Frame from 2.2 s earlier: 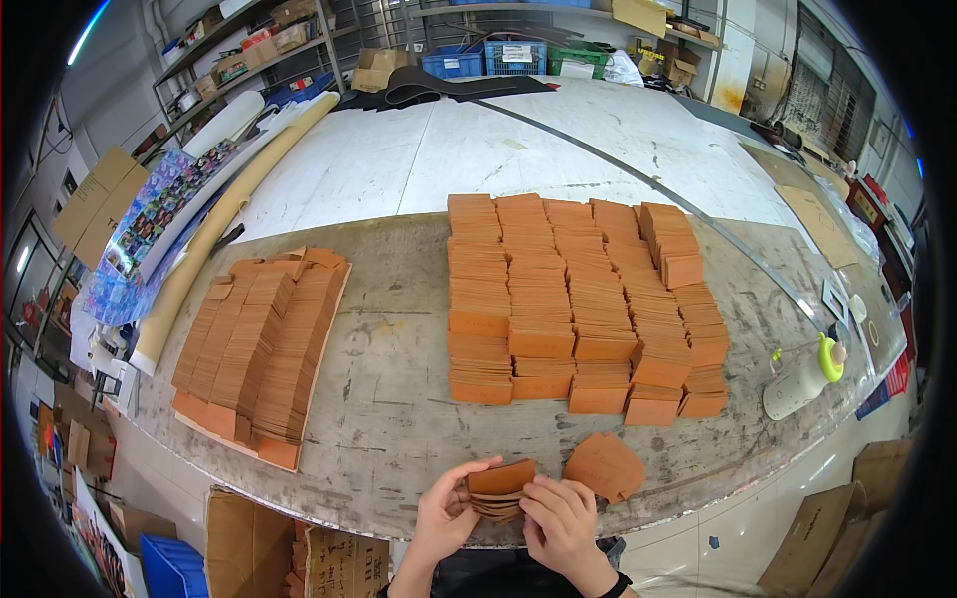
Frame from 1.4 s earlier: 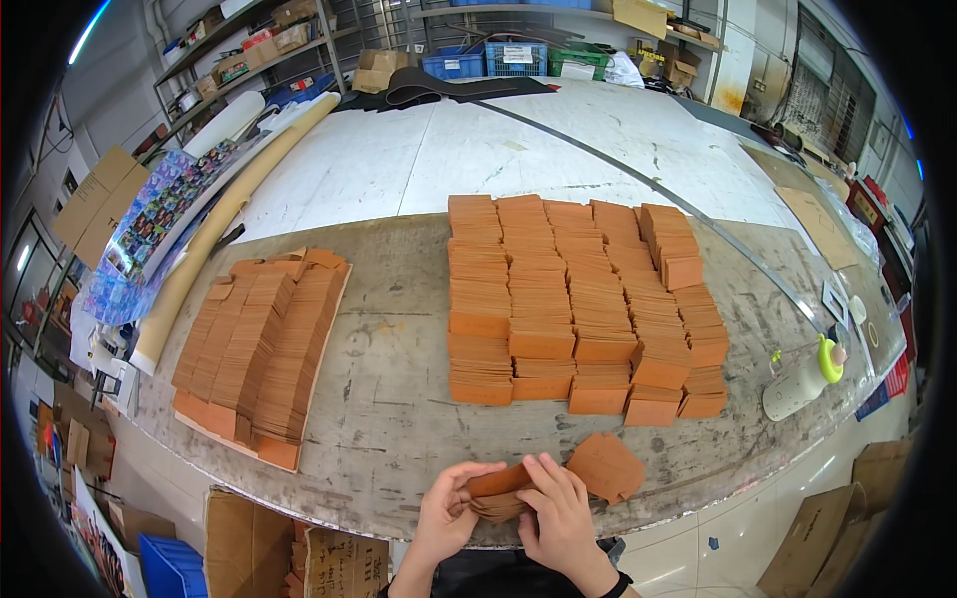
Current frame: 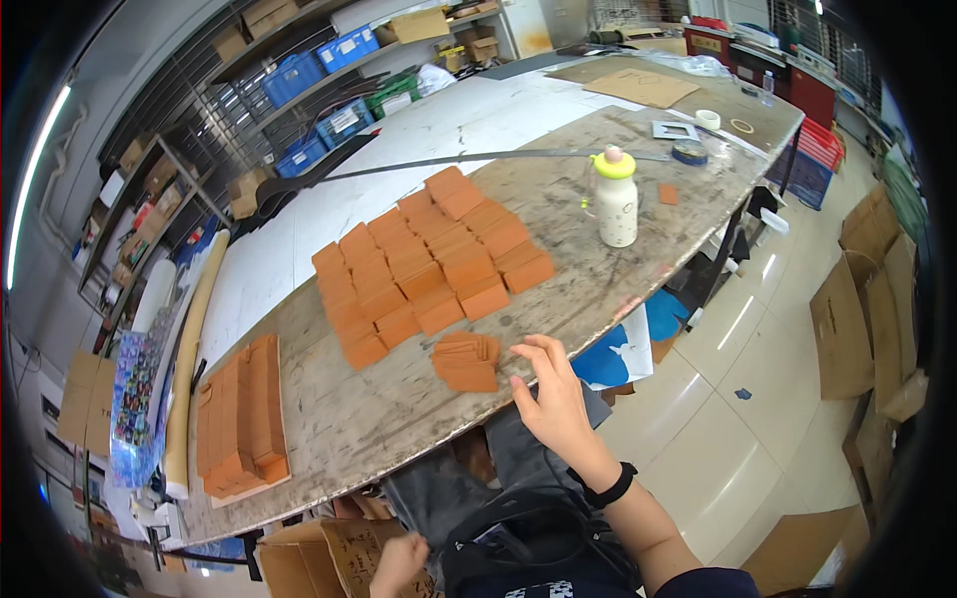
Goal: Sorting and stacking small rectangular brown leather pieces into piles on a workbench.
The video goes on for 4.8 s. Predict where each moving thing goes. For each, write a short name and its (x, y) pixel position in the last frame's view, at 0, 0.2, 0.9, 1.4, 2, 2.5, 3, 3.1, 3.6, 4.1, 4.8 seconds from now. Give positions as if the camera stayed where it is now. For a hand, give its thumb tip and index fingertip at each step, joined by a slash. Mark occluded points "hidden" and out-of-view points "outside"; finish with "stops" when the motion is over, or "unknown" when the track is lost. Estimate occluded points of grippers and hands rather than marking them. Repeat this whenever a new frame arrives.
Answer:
left hand: (426, 541)/(419, 547) (441, 550)/(435, 555) (403, 509)/(408, 503) (407, 504)/(409, 499) (386, 511)/(391, 509) (373, 508)/(373, 501) (372, 501)/(373, 495) (371, 499)/(372, 494) (367, 503)/(369, 500) (370, 509)/(372, 508) (368, 512)/(371, 509)
right hand: (518, 379)/(521, 350) (543, 390)/(543, 372) (504, 419)/(505, 408) (532, 406)/(532, 397) (515, 447)/(526, 447) (566, 420)/(564, 420) (587, 435)/(590, 427) (578, 436)/(580, 429) (578, 434)/(583, 437) (579, 427)/(585, 432) (586, 448)/(583, 454)

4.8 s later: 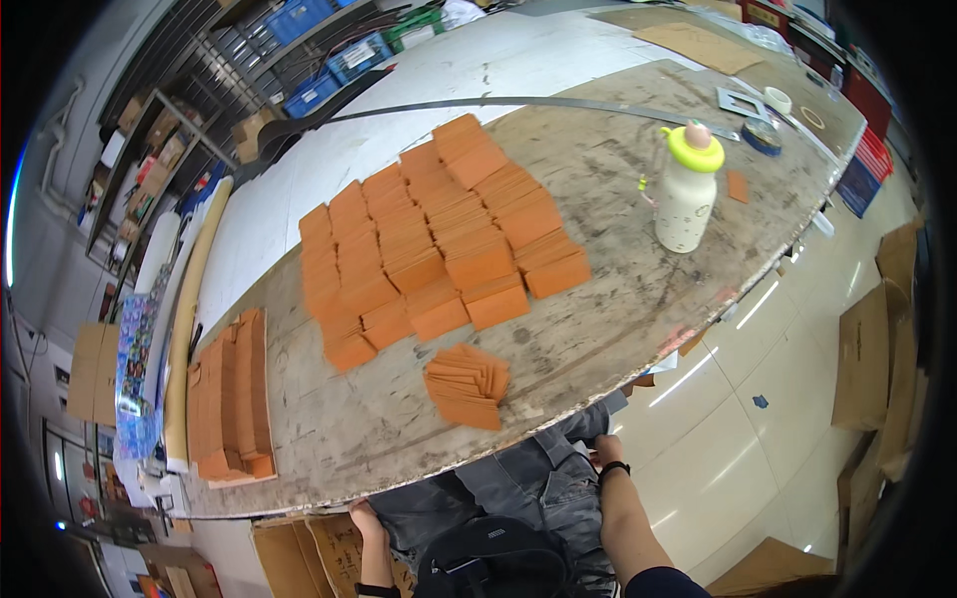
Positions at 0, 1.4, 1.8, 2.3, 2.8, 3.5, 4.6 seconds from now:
fanned stack of brown leather pieces: (465, 386) (465, 386) (486, 372) (480, 382) (463, 395) (449, 405) (434, 414)
left hand: (361, 499)/(364, 496) (398, 456)/(396, 443) (269, 487)/(236, 462) (322, 572)/(288, 543) (410, 459)/(352, 417) (457, 437)/(423, 388) (449, 448)/(413, 399)
right hand: (595, 442)/(591, 447) outside (507, 407)/(491, 330) (494, 415)/(481, 339) (474, 426)/(467, 363) (471, 423)/(457, 380) (461, 441)/(429, 389)

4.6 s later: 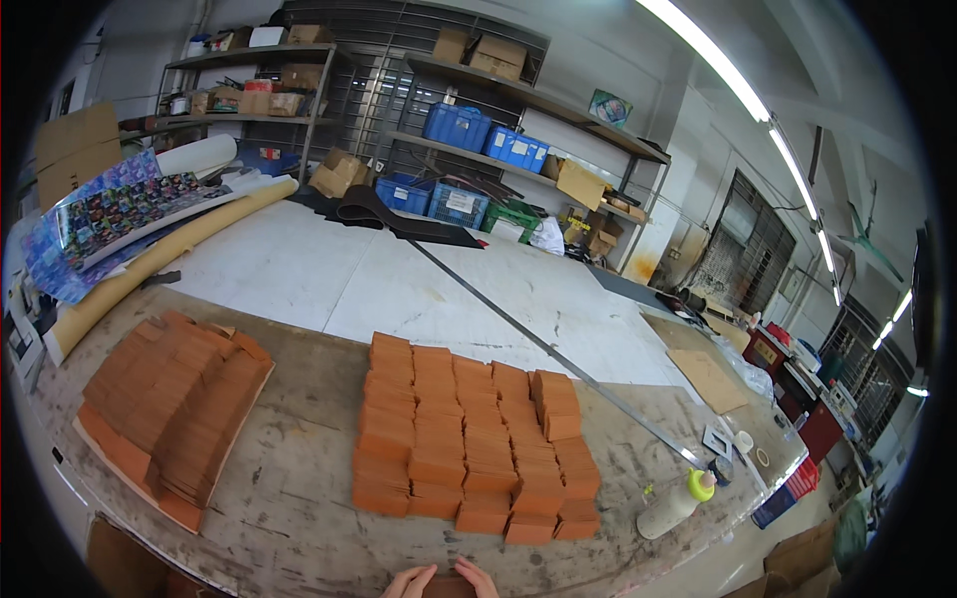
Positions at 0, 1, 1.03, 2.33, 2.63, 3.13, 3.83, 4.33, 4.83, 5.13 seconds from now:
fanned stack of brown leather pieces: (447, 588) (566, 442) (565, 441) (574, 435) stops
small bundle of brown leather pieces: (135, 462) (135, 462) (135, 462) (135, 462) (135, 462) (135, 462) (143, 450) (228, 523) outside (397, 590)
left hand: outside/(431, 568) outside/(439, 581) outside/(440, 581) outside outside/(404, 592) (181, 519)/(163, 499) (159, 454)/(135, 458) (249, 546)/(209, 499) outside/(377, 573) outside/(388, 574)
right hand: outside/(456, 568) (576, 451)/(575, 430) (575, 448)/(573, 428) unknown

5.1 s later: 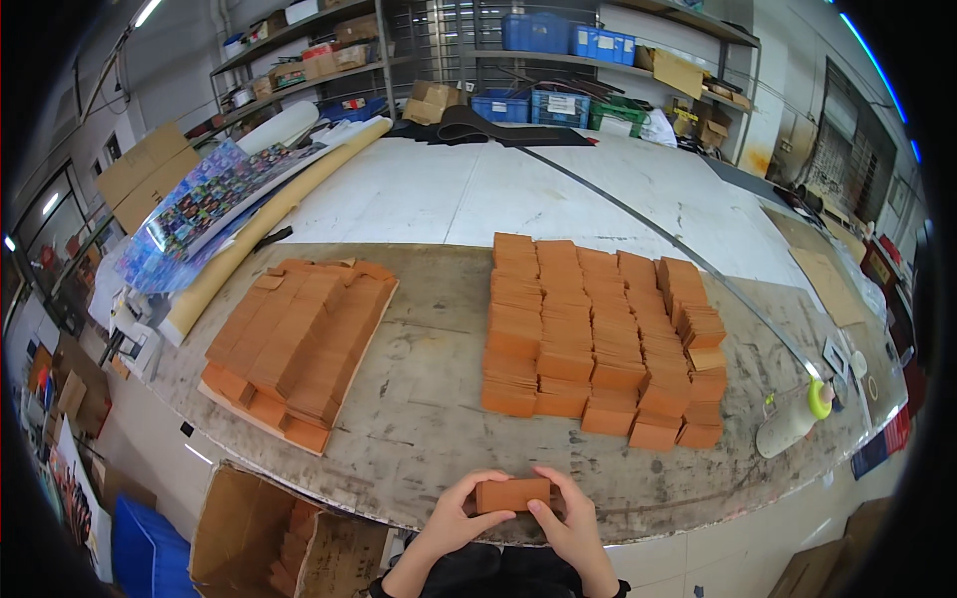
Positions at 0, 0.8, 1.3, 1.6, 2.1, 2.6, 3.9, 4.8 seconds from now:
right hand: (529, 504)/(539, 472) (542, 509)/(548, 500) (541, 528)/(539, 518) (542, 520)/(533, 508) (542, 522)/(538, 516) stops

